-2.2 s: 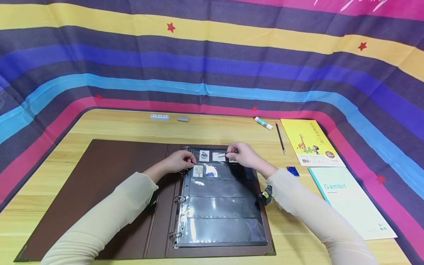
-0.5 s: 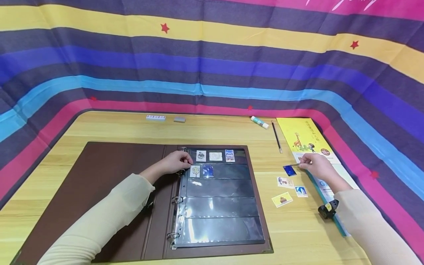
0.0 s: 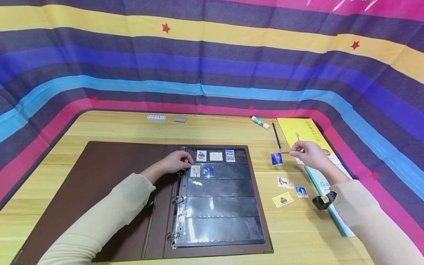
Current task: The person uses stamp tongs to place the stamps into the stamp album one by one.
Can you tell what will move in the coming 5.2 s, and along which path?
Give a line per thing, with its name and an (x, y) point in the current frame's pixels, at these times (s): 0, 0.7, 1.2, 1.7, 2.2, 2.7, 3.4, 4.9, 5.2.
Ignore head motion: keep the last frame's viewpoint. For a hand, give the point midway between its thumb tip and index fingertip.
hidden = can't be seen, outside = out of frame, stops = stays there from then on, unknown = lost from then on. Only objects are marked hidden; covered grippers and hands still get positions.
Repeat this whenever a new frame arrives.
metal stamp tongs: (287, 152) (233, 150) (229, 156) (229, 160) (226, 161) (228, 160) (271, 160) (290, 174) (290, 167)
dark blue stamp: (277, 159) (223, 157) (220, 163) (220, 167) (220, 170) stops
white illustrated stamp: (286, 183) (286, 183) (286, 183) (286, 183) (286, 183) (286, 183) (286, 183) (286, 183) (276, 170)
right hand: (291, 154) (235, 151) (233, 159) (231, 160) (228, 161) (230, 158) (272, 164) (295, 175) (296, 170)

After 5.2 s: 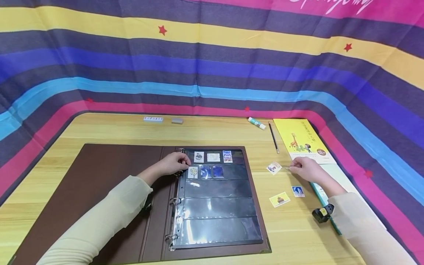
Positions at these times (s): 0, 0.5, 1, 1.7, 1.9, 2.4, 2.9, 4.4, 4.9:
metal stamp tongs: (287, 167) (284, 168) (274, 154) (240, 150) (238, 152) (238, 160) (239, 161) (281, 178) (293, 199)
white illustrated stamp: (274, 169) (274, 173) (261, 160) (231, 156) (229, 159) (229, 168) (230, 171) stops
left hand: (186, 166) (187, 167) (187, 167) (187, 167) (187, 167) (187, 167) (187, 167) (187, 184) (187, 185)
right hand: (292, 170) (291, 171) (279, 156) (243, 149) (242, 151) (241, 159) (242, 161) (286, 181) (299, 202)

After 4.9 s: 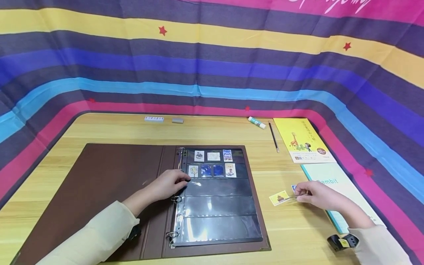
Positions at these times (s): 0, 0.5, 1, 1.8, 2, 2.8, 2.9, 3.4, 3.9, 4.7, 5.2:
metal stamp tongs: (292, 197) (288, 184) (286, 183) (256, 159) (236, 161) (214, 176) (214, 176) (214, 178) (212, 178) (232, 165) (286, 174)
yellow stamp: (280, 198) (276, 193) (277, 194) (243, 166) (222, 168) (201, 182) (201, 183) (202, 185) (200, 187) stops
right hand: (299, 200) (294, 188) (291, 184) (261, 161) (240, 162) (217, 176) (216, 177) (218, 176) (214, 177) (232, 169) (290, 176)

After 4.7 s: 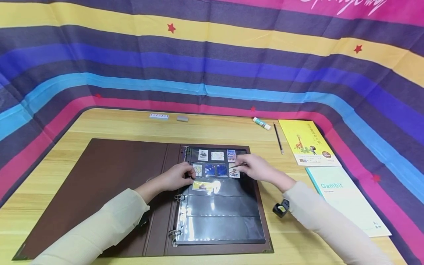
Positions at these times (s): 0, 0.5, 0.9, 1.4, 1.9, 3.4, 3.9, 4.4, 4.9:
metal stamp tongs: (237, 166) (290, 177) (313, 189) (302, 186) (286, 181) (249, 160) (231, 168) (232, 177) (234, 178)
blue and white stamp: (303, 193) (303, 193) (303, 193) (293, 189) (278, 187) (240, 167) (223, 174) (224, 185) (224, 186)
right hand: (236, 169) (294, 179) (318, 192) (307, 190) (291, 184) (255, 162) (236, 169) (236, 178) (237, 179)

